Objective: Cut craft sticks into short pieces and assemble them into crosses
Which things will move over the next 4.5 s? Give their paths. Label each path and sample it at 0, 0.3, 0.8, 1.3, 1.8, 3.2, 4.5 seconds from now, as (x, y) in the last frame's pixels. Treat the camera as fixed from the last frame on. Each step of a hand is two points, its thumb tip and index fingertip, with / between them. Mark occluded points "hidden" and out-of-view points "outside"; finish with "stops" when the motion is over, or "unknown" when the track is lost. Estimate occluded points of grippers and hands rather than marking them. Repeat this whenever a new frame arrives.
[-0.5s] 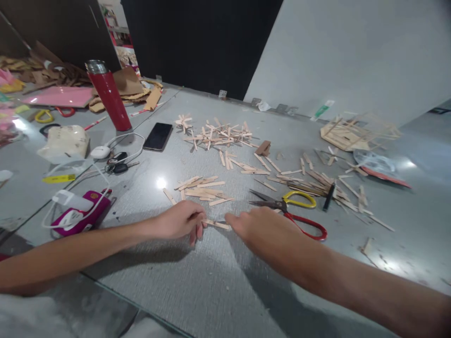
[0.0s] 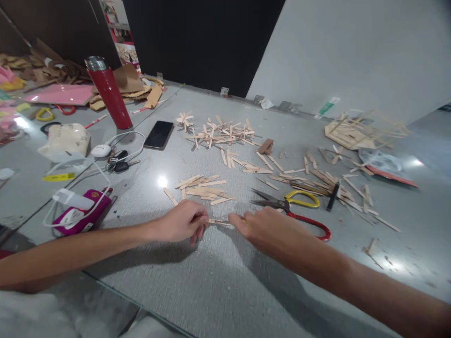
yellow utility knife: hidden hidden hidden hidden hidden (252, 211) (272, 252)

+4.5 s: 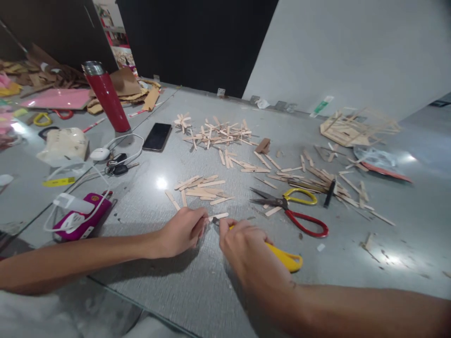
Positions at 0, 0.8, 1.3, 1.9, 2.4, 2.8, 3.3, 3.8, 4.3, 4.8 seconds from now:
wooden craft stick: (217, 217) (218, 218) (219, 232) (218, 233) (219, 232) (218, 231) (216, 230) (218, 231) (215, 228) (216, 227)
yellow utility knife: (271, 250) (258, 248) (251, 247) (249, 252) (254, 256) (255, 243) (246, 246) (248, 242) (251, 238) (253, 234)
right hand: (245, 233)/(235, 230) (257, 226)/(243, 229) (251, 249)/(230, 232) (256, 258)/(228, 235) (270, 275)/(229, 236) (267, 252)/(226, 234) (255, 253)/(224, 238) (266, 240)/(225, 230) (259, 247)/(225, 233) (265, 236)/(226, 225)

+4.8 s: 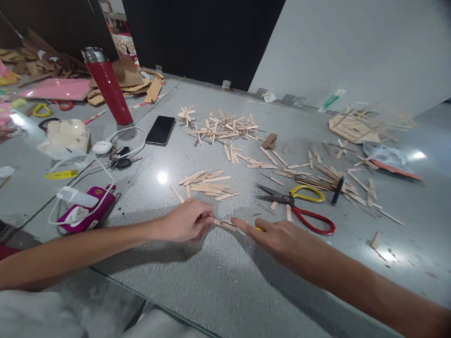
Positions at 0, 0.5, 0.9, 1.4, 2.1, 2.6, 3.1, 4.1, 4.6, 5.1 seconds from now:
wooden craft stick: (222, 223) (220, 220) (221, 221) (222, 219) (224, 219) (226, 216) (225, 213) (225, 207) (225, 208) (222, 199)
yellow utility knife: (259, 230) (253, 239) (254, 236) (259, 240) (252, 242) (257, 248) (254, 241) (285, 231) (293, 236) (293, 236)
slim gold metal craft tool: (313, 181) (313, 181) (313, 181) (313, 181) (313, 181) (313, 181) (313, 181) (313, 181) (313, 181) (331, 175)
slim black plastic case: (338, 191) (338, 191) (338, 191) (338, 191) (338, 191) (338, 191) (338, 191) (338, 191) (338, 191) (356, 218)
left hand: (215, 222)/(205, 231) (216, 220)/(205, 230) (216, 220)/(207, 231) (218, 218)/(207, 229) (215, 218)/(206, 231) (215, 218)/(206, 231) (215, 217)/(208, 229) (217, 208)/(210, 221) (217, 210)/(210, 221) (217, 206)/(210, 215)
right hand: (271, 233)/(231, 221) (266, 253)/(230, 226) (270, 246)/(232, 225) (271, 247)/(235, 222) (262, 251)/(233, 225) (258, 252)/(232, 224) (258, 248)/(231, 222) (288, 226)/(271, 212) (341, 187)/(323, 182) (322, 181)/(336, 188)

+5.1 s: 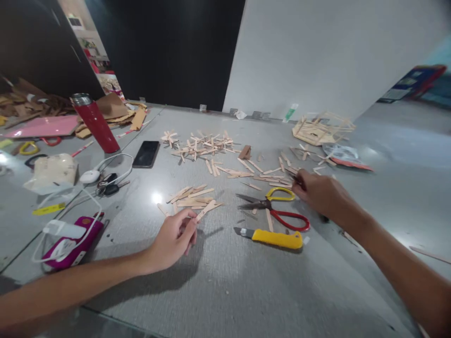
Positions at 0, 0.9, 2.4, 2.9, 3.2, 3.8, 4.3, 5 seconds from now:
wooden craft stick: (205, 211) (210, 224) (212, 230) (214, 235) (214, 234) (214, 233) stops
slim gold metal craft tool: (296, 177) (245, 240) (237, 257) (240, 279) stops
slim black plastic case: (321, 212) (316, 204) stops
left hand: (201, 218)/(196, 228) (199, 223)/(199, 236) (201, 230)/(197, 244) (204, 231)/(200, 248) stops
right hand: (290, 183)/(300, 188) (229, 238)/(223, 231) (216, 245)/(207, 241) (218, 252)/(210, 251) (219, 254)/(209, 253) (220, 249)/(214, 251) stops

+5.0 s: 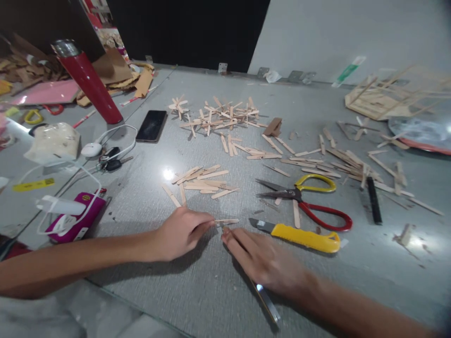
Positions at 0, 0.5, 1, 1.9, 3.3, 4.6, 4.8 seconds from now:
wooden craft stick: (225, 221) (225, 218) (225, 220) (227, 226) (222, 211) (222, 214) (221, 211)
slim gold metal craft tool: (254, 280) (255, 275) (253, 285) (247, 303) (246, 272) (221, 256) (221, 256)
left hand: (212, 222)/(208, 239) (212, 221)/(206, 238) (214, 220)/(205, 238) (214, 221)/(207, 238) (203, 212)/(205, 232) (209, 215)/(206, 233) (209, 213)/(201, 231)
right hand: (232, 243)/(223, 240) (235, 233)/(224, 236) (233, 242)/(222, 237) (225, 252)/(224, 246) (240, 245)/(231, 236) (246, 233)/(229, 214) (250, 231)/(231, 214)

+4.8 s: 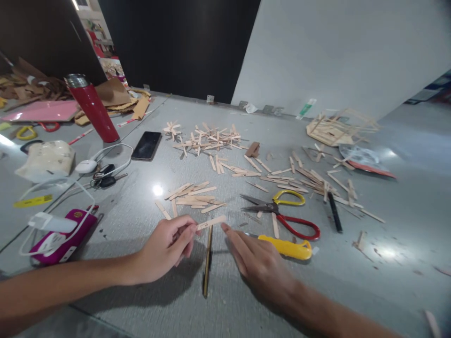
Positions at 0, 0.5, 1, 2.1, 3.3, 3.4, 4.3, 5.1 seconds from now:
wooden craft stick: (210, 223) (207, 218) (206, 217) (233, 219) (291, 284) (290, 285) (283, 287) (286, 288)
scissors with red and yellow handles: (275, 208) (275, 208) (275, 208) (295, 210) (282, 302) (280, 313) (281, 319) (282, 322)
left hand: (199, 225)/(192, 244) (197, 224)/(191, 241) (198, 224)/(193, 239) (216, 221)/(212, 247) (259, 280)/(259, 310) (260, 281)/(260, 311) (261, 284)/(259, 317) (262, 284)/(257, 323)
right hand: (236, 243)/(219, 227) (312, 224)/(302, 229) (275, 240)/(242, 229) (297, 221)/(281, 226) unknown

